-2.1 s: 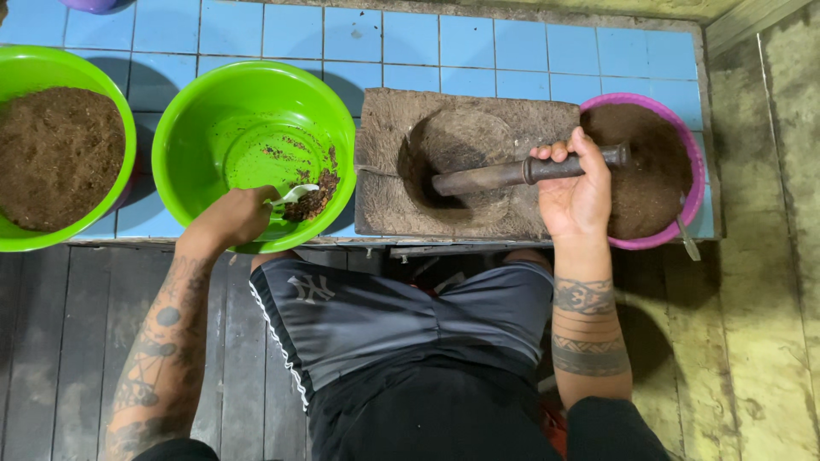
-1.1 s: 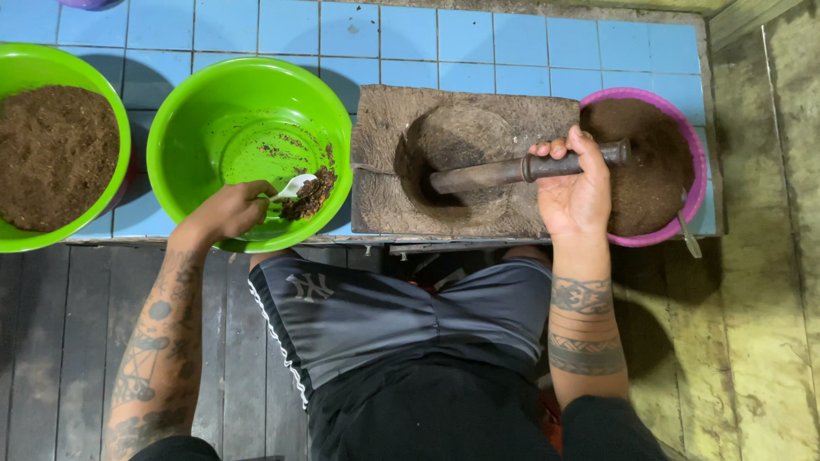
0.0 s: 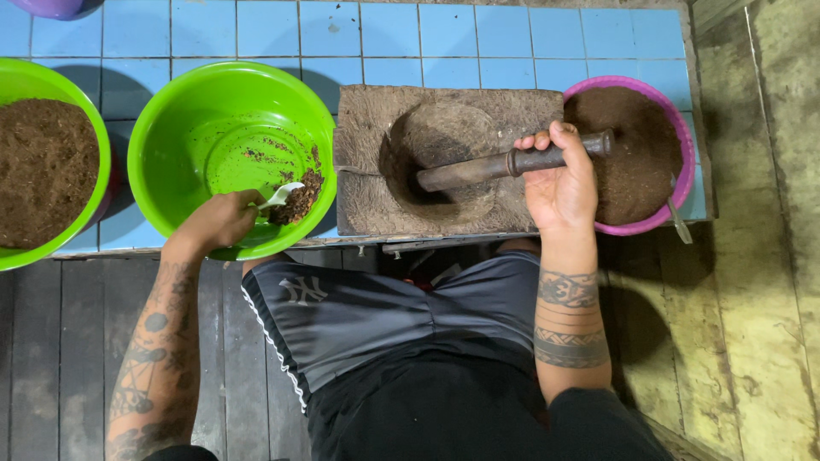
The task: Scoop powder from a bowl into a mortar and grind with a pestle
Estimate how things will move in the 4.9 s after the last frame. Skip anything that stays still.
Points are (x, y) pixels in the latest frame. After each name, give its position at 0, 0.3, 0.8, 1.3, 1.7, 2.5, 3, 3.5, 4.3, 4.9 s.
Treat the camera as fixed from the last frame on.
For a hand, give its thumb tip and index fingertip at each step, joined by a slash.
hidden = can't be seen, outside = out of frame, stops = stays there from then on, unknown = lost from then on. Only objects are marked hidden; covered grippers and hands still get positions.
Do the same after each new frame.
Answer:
white plastic spoon: (277, 197) (274, 196) (252, 173) (239, 150) (338, 145) (424, 151) (379, 112) (259, 153) (283, 181) (286, 167)
left hand: (255, 207)/(263, 208) (251, 201)/(260, 200) (221, 183)/(239, 184) (200, 164)/(221, 160) (300, 156)/(321, 144) (395, 172)/(399, 162) (338, 145)/(358, 121) (241, 179)/(252, 165) (268, 197)/(282, 183) (266, 183)/(278, 173)

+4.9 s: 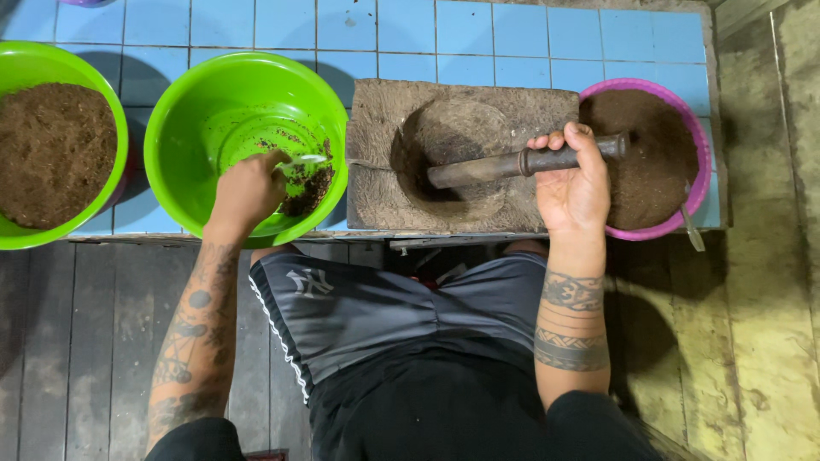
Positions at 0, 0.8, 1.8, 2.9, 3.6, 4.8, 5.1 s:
white plastic spoon: (299, 160) (294, 181) (289, 180) (313, 155) (416, 147) (343, 105) (243, 163)
left hand: (278, 175)/(290, 166) (280, 185)/(287, 182) (271, 181)/(278, 178) (281, 149)/(301, 155) (401, 149)/(401, 151) (307, 127)/(327, 110) (225, 184)/(232, 173)

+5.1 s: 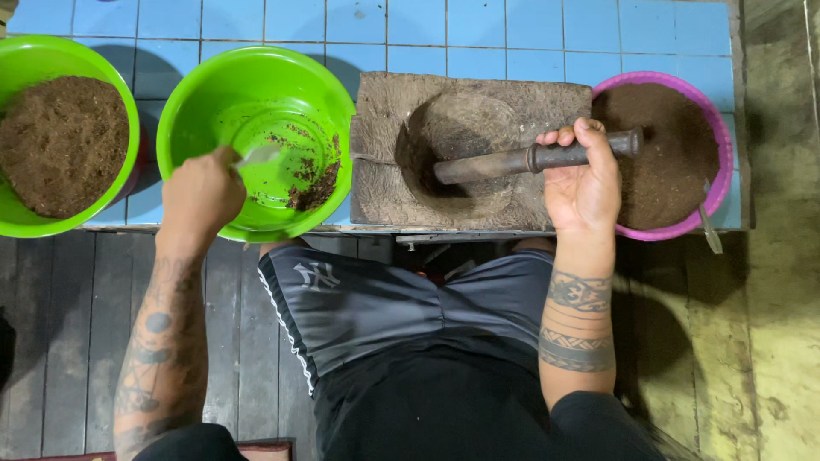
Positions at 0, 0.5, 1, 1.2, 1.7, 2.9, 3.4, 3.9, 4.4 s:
white plastic spoon: (252, 158) (287, 195) (305, 169) (298, 163) (280, 156) (394, 147) (409, 142) (429, 134) (430, 137)
left hand: (235, 178)/(242, 167) (275, 202)/(279, 201) (288, 181)/(298, 174) (280, 179)/(292, 172) (260, 171)/(270, 165) (364, 156)/(379, 164) (382, 151)/(396, 152) (404, 142)/(414, 139) (407, 144)/(416, 140)

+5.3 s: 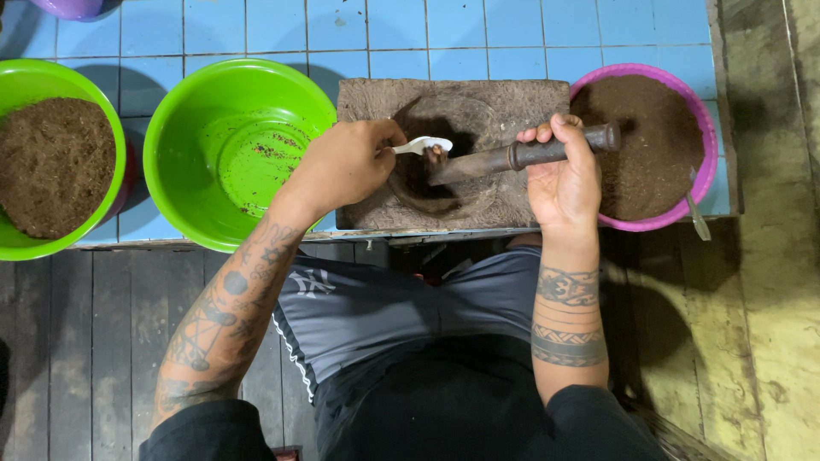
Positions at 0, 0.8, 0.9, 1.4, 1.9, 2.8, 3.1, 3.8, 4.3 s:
white plastic spoon: (415, 146) (410, 151) (402, 142) (250, 137) (285, 174) (274, 176) (283, 188) (278, 149) (295, 181)
left hand: (389, 154)/(399, 147) (385, 162)/(396, 152) (375, 159)/(388, 147) (237, 161)/(243, 149) (272, 192)/(278, 182) (262, 195)/(266, 187) (264, 203)/(272, 197) (267, 166)/(271, 156) (282, 193)/(288, 188)

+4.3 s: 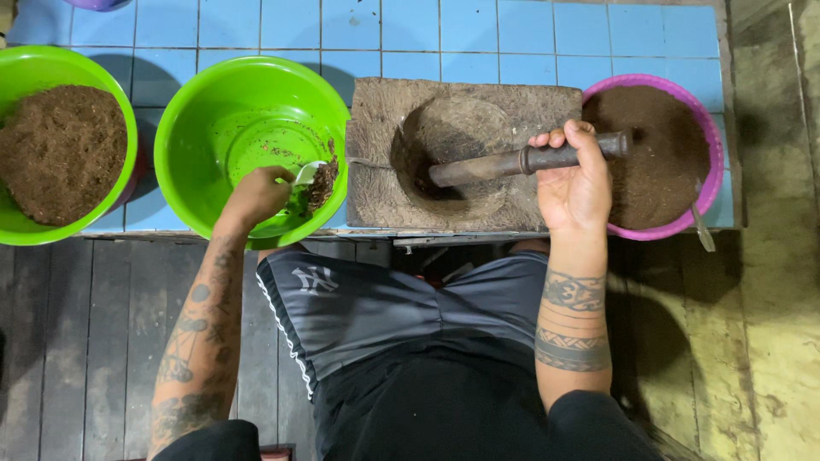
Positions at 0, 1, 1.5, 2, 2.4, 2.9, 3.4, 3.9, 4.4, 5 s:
white plastic spoon: (304, 177) (268, 159) (276, 151) (393, 145) (416, 150) (439, 130) (439, 126) (436, 115) stops
dark pestle: (528, 160) (528, 158) (528, 159) (528, 159) (530, 160) (532, 161) (542, 191) (531, 197) (533, 185) (532, 172)
left hand: (291, 187)/(296, 183) (248, 177)/(260, 168) (250, 168)/(266, 163) (367, 156)/(383, 148) (398, 157)/(407, 152) (416, 150)/(426, 135) (415, 145)/(426, 132) (409, 137)/(423, 121) stops
right hand: (571, 125)/(574, 131) (572, 125)/(575, 132) (569, 126)/(575, 130) (570, 123)/(574, 129) (569, 124)/(573, 131) (605, 117)/(575, 147) (608, 185)/(582, 210) (596, 196)/(576, 221) (579, 172)/(568, 198) (590, 151)/(573, 183)

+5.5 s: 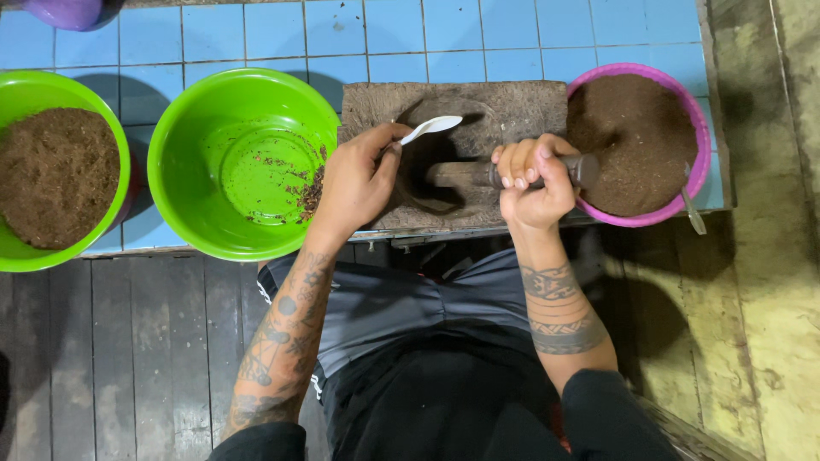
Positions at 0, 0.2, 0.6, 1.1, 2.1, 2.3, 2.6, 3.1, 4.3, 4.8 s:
dark pestle: (510, 174) (520, 180) (542, 160) (528, 163) (537, 185) (511, 168) (521, 186) (492, 184) (507, 189) (489, 158)
right hand: (545, 155)/(538, 181) (567, 162)/(556, 188) (620, 144)/(593, 172) (590, 127)/(568, 164) (588, 152)/(570, 189) (497, 149)/(508, 140) (549, 164)/(538, 193) (486, 166)/(486, 194) (506, 169)/(501, 175) (454, 161)/(469, 110)

